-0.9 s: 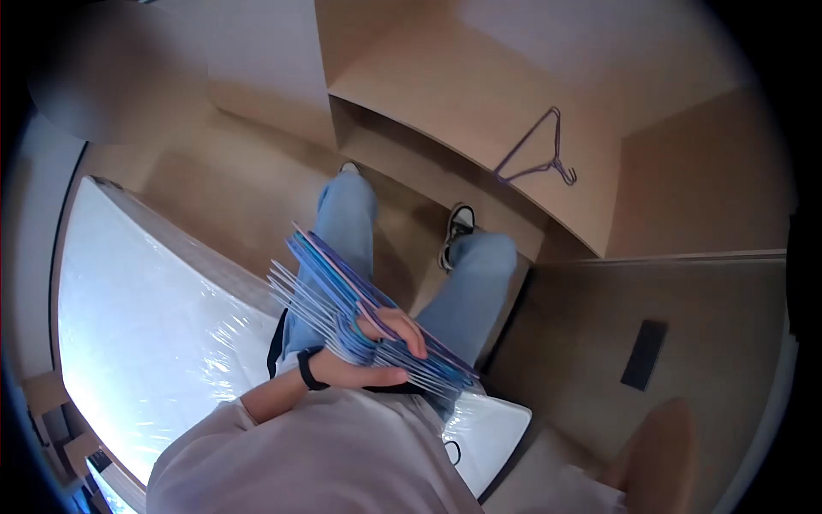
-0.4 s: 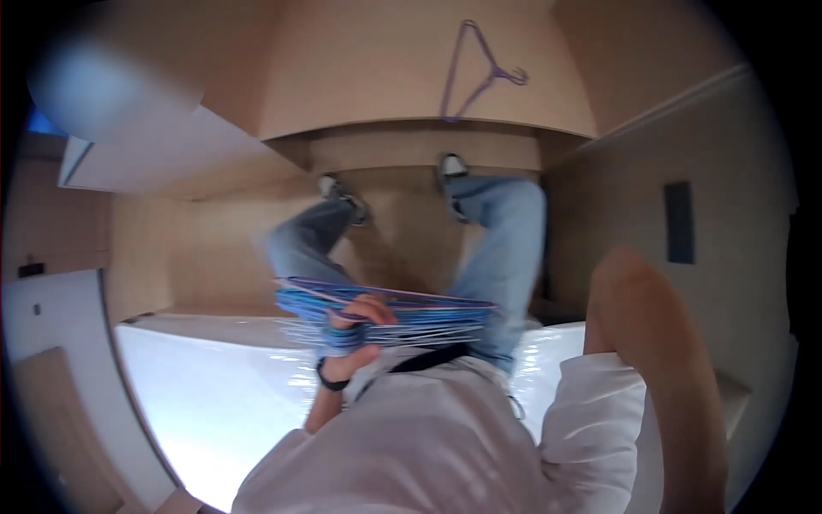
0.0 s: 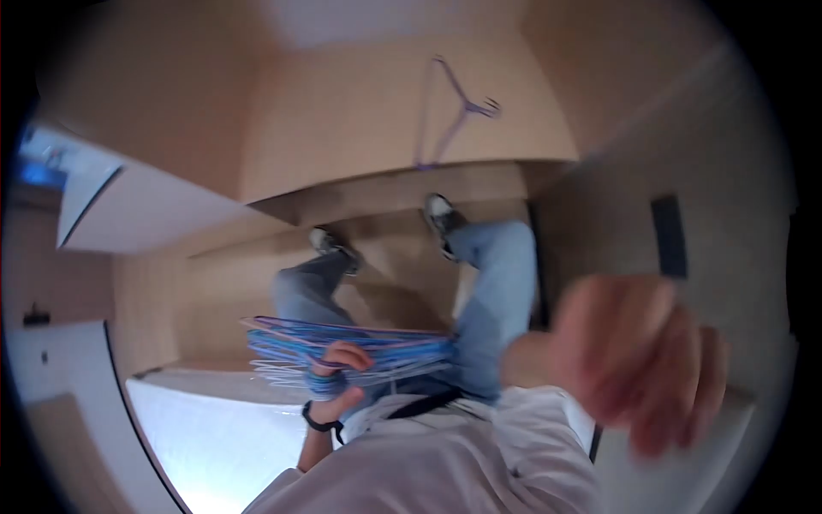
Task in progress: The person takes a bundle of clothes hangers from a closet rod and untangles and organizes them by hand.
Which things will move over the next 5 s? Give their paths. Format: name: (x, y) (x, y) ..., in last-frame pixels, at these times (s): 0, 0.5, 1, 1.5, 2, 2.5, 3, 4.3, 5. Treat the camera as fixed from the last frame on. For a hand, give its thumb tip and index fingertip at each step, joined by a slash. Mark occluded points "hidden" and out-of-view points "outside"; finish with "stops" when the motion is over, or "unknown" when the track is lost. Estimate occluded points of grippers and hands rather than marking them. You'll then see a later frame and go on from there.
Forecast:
bundle of blue, white and purple hangers: (347, 353) (374, 369) (323, 389) (333, 285) (287, 328) (302, 449) (365, 461) (381, 376) (358, 352)
purple hanger: (446, 112) (446, 112) (446, 112) (446, 104) (448, 115) (360, 295) (363, 408) hidden hidden
left hand: (366, 393)/(363, 369) (375, 407)/(371, 370) (365, 419)/(294, 341) (332, 338)/(312, 295) (345, 362)/(294, 291) (361, 442)/(262, 383) (375, 450)/(345, 436) (393, 402)/(376, 316) (411, 370)/(415, 343)
right hand: (715, 418)/(669, 423) (399, 507)/(289, 467) (413, 224)/(408, 224) (430, 147)/(443, 151) (454, 134)/(455, 132) (474, 349)/(479, 346) (517, 436)/(494, 386) (467, 316)/(430, 299) (428, 180)/(425, 187)

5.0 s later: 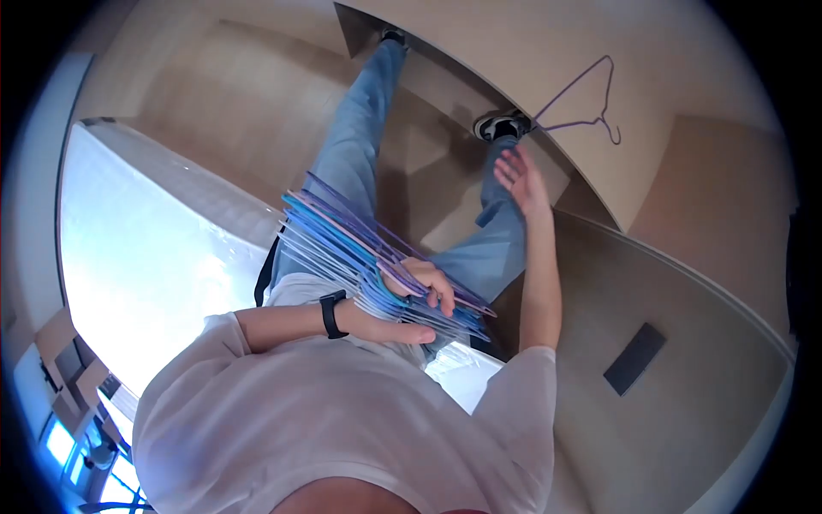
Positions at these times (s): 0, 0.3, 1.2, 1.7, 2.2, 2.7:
bundle of blue, white and purple hangers: (379, 270) (381, 230) (319, 262) (347, 289) (355, 299) (358, 284)
thin purple hanger: (584, 103) (584, 103) (357, 201) hidden hidden hidden
left hand: (432, 336)/(447, 306) (423, 284)/(431, 259) (384, 301)/(405, 212) (383, 359)/(387, 326) (334, 305)/(389, 256) (363, 368)/(431, 302)
right hand: (530, 146)/(518, 145) (538, 119)/(523, 120) (473, 296)/(456, 279) (422, 300)/(421, 262) (388, 359)/(360, 332) (403, 373)/(392, 358)

